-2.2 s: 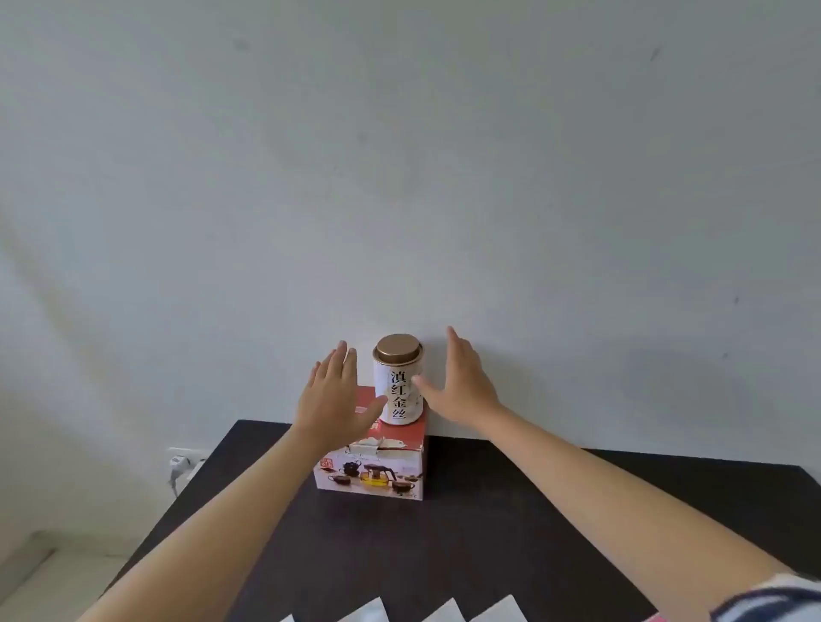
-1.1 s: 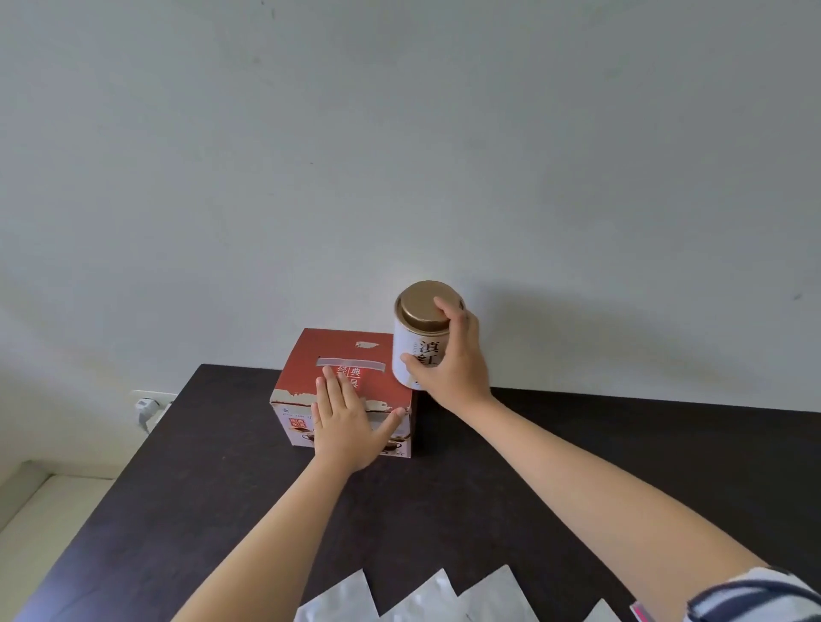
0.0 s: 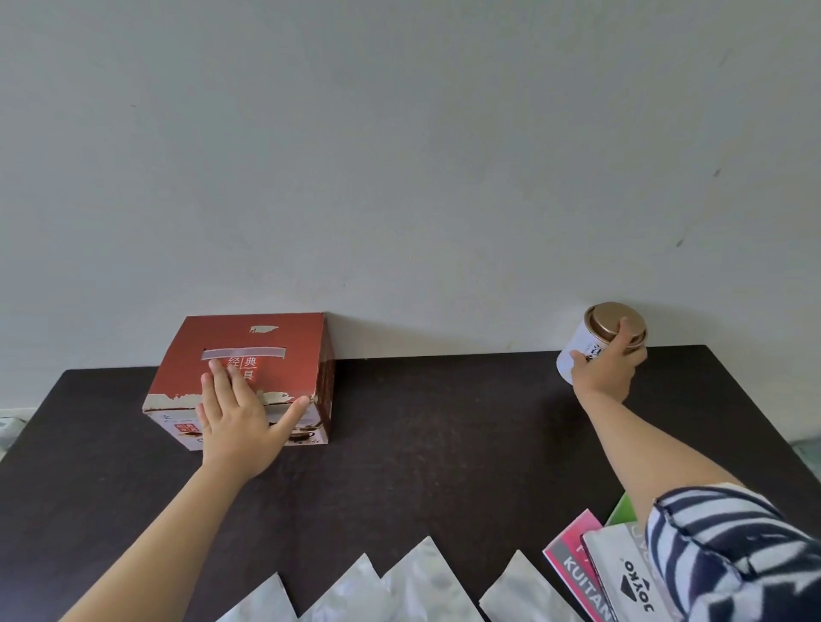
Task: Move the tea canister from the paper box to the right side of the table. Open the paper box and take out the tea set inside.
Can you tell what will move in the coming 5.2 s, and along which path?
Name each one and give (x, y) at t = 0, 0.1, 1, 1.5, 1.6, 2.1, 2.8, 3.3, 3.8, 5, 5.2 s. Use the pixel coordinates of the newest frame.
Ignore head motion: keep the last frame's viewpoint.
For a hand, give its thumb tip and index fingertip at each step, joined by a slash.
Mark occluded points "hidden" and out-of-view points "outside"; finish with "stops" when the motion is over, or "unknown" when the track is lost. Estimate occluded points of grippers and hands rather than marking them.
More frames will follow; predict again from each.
red and white paper box: (244, 381) (244, 381) (244, 381) (249, 385) (248, 386) (251, 387) (243, 417) (218, 481) (235, 467) (240, 461) (230, 464)
left hand: (307, 399)/(234, 367) (307, 400)/(234, 365) (238, 375)/(207, 346) (221, 382)/(188, 352) (224, 383)/(188, 353) (240, 400)/(172, 357) (221, 432)/(147, 414) (110, 458)/(93, 460) (178, 394)/(177, 362) (169, 424)/(186, 377) (172, 423)/(184, 376)
right hand: (573, 356)/(619, 321) (576, 357)/(620, 320) (277, 422)/(279, 377) (244, 433)/(255, 402) (241, 435)/(254, 403) (282, 405)/(327, 362) (257, 453)/(305, 386) (236, 521)/(291, 431) (243, 419)/(293, 355) (188, 481)/(179, 447) (186, 457)/(190, 416)

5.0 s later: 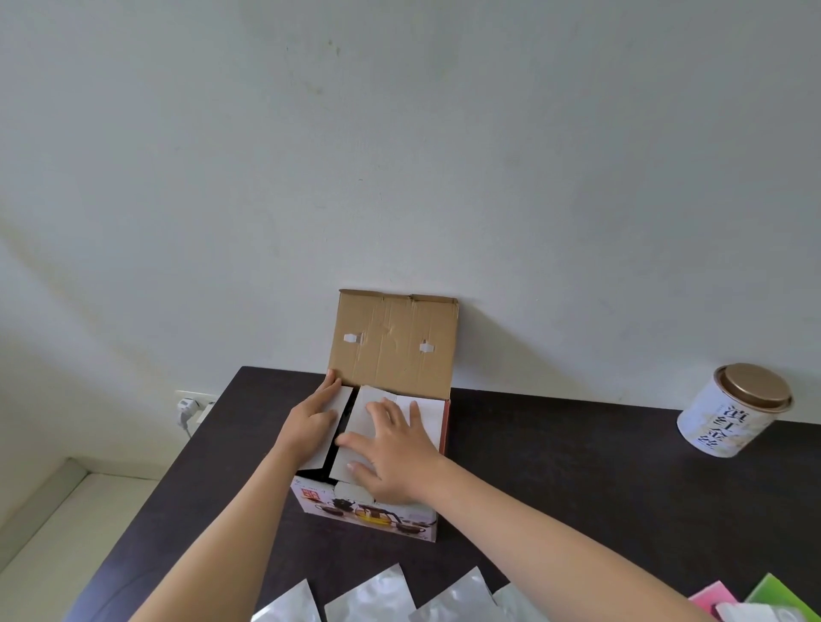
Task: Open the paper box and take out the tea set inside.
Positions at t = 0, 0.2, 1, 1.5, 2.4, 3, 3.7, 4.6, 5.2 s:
round wooden coasters: hidden hidden (414, 428) (414, 428) (414, 428) (411, 428) (447, 395) (541, 415) (549, 417)
left hand: (328, 414)/(342, 378) (331, 413)/(341, 377) (342, 408)/(344, 375) (349, 407)/(342, 375) (293, 422)/(310, 397) (343, 420)/(311, 392) stops
right hand: (350, 457)/(341, 430) (365, 430)/(365, 401) (486, 483)/(497, 459) (419, 459)/(435, 421) (425, 461)/(432, 424) (400, 463)/(424, 409) (421, 422)/(459, 380) (517, 436)/(558, 411) (395, 432)/(424, 400)

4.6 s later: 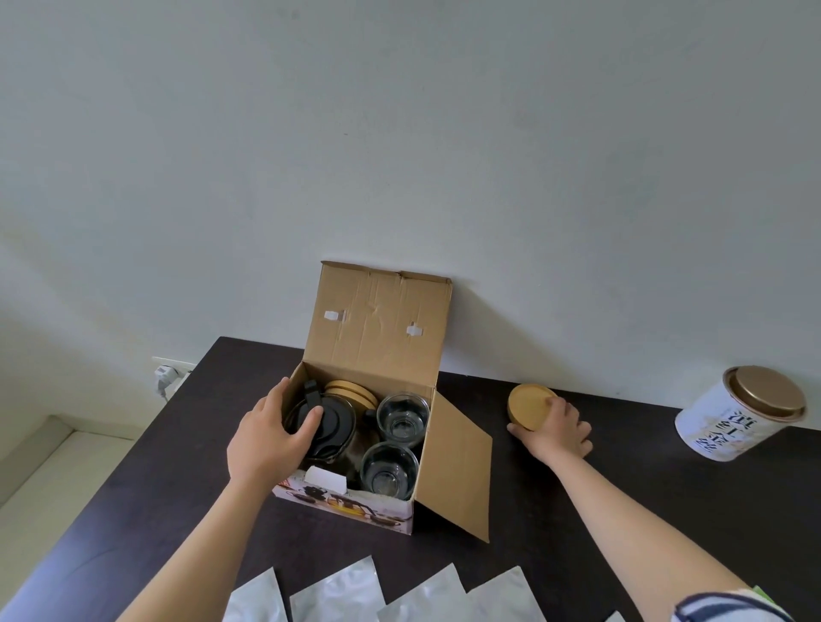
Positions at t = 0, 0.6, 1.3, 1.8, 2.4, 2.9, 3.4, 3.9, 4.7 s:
glass cup with black handle: (402, 419) (391, 418) (485, 401) (608, 451) (610, 410) (638, 403) (667, 407) (659, 414) (659, 414)
glass cup with black handle: (387, 471) (387, 471) (387, 471) (387, 471) (387, 471) (387, 471) (387, 471) (389, 471) (431, 398)
right hand: (505, 427)/(551, 403) (373, 421)/(407, 388) (466, 412)/(500, 384) (588, 461)/(621, 441) (589, 423)/(624, 405) (622, 417)/(661, 400) (613, 408)/(635, 385) (383, 439)/(386, 407) (410, 419)/(432, 365)

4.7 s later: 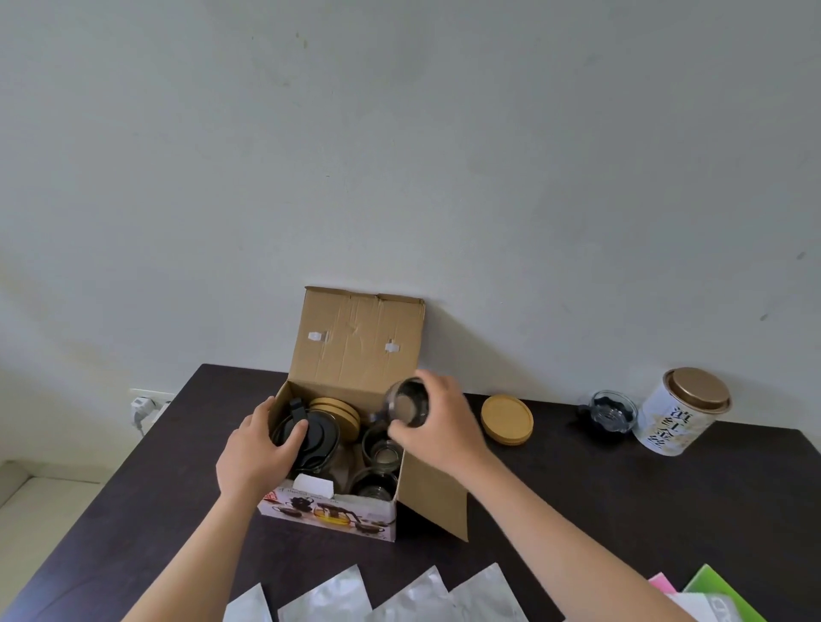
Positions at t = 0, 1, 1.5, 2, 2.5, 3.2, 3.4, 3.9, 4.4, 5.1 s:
glass cup with black handle: (408, 404) (627, 451) (637, 455) stops
glass cup with black handle: (382, 449) (382, 449) (382, 449) (376, 440) (368, 431) (577, 478) (613, 505) (637, 503) (650, 502) (650, 502)
glass cup with black handle: (373, 486) (373, 486) (373, 486) (373, 486) (373, 486) (373, 486) (373, 486) (373, 486) (373, 486) (414, 449)
right hand: (390, 424)/(408, 376) (613, 457)/(639, 440) (399, 424)/(406, 387) (368, 454)/(383, 425) (358, 447)/(376, 400) (559, 499)/(580, 463) (604, 529)/(611, 482) (648, 534)/(628, 469) (468, 463)/(471, 426) (359, 485)/(369, 479)

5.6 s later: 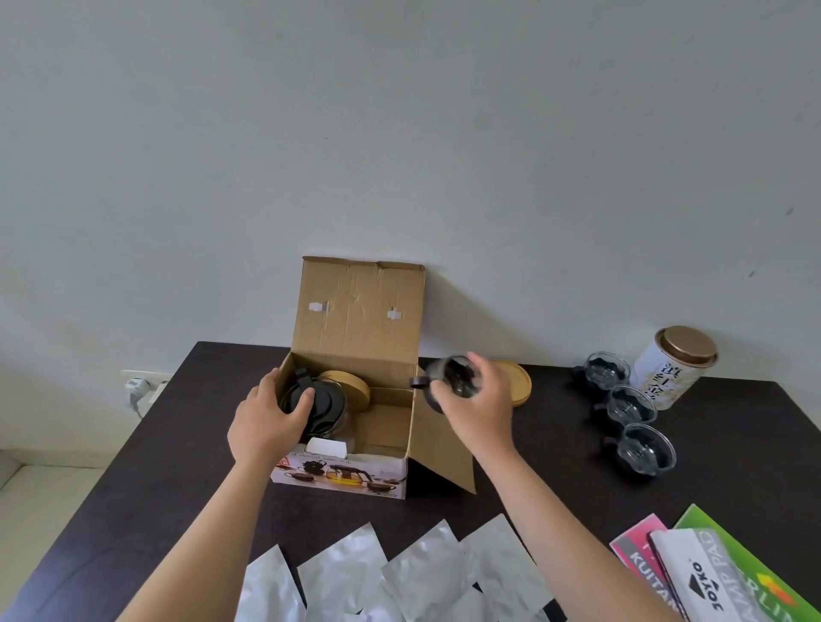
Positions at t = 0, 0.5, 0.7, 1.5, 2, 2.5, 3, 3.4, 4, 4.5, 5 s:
glass cup with black handle: (454, 382) (598, 475) (658, 467) (695, 424) (685, 423) (684, 423) (692, 435) stops
right hand: (434, 383)/(463, 351) (573, 479)/(609, 456) (629, 472)/(667, 450) (671, 433)/(717, 418) (666, 431)/(710, 413) (660, 431)/(703, 412) (627, 415)/(647, 395) (416, 385)/(425, 367) (325, 362)/(360, 390) (339, 365)/(384, 388) (322, 363)/(355, 386)

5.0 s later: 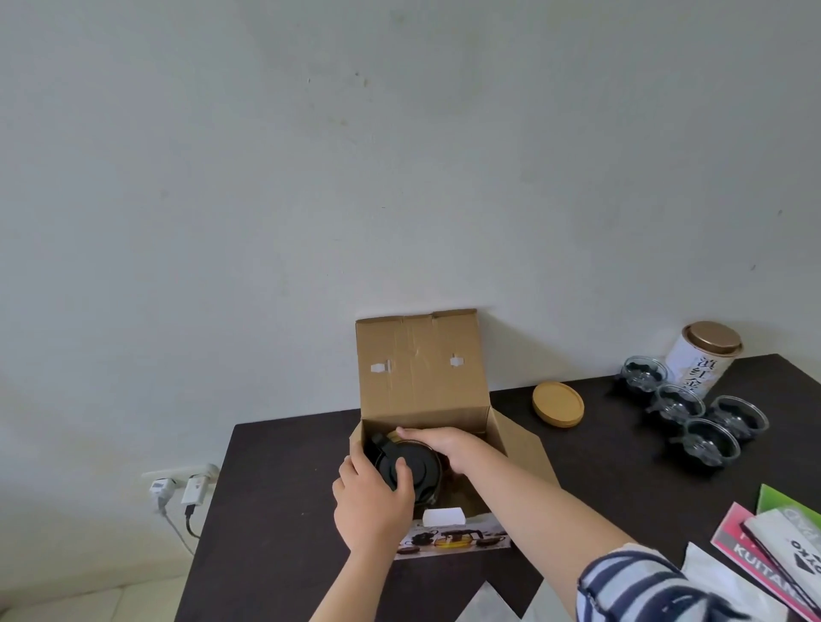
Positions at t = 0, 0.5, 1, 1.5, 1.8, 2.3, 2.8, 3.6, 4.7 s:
red and white paper box: (432, 482) (430, 482) (434, 484) (438, 481) (435, 482) (441, 489) (394, 501) (383, 500) (385, 496)
round wooden coasters: (405, 437) (412, 431) (565, 423) (584, 457) (577, 451) (580, 463) stops
glass teapot with black lid: (410, 471) (410, 471) (410, 471) (410, 471) (410, 471) (410, 471) (410, 471) (361, 483) (492, 419)
left hand: (399, 458)/(356, 440) (398, 459)/(354, 440) (396, 458)/(353, 443) (397, 458)/(355, 443) (397, 458)/(358, 446) (432, 502)/(362, 437) (387, 529)/(311, 456) (390, 560)/(296, 463) (388, 551)/(298, 463)
right hand: (395, 424)/(422, 439) (403, 421)/(432, 435) (559, 417)/(594, 437) (556, 474)/(616, 461) (553, 470)/(621, 442) (467, 441)/(477, 417) (422, 444)/(432, 426) (339, 512)/(349, 440) (476, 421)/(486, 376)

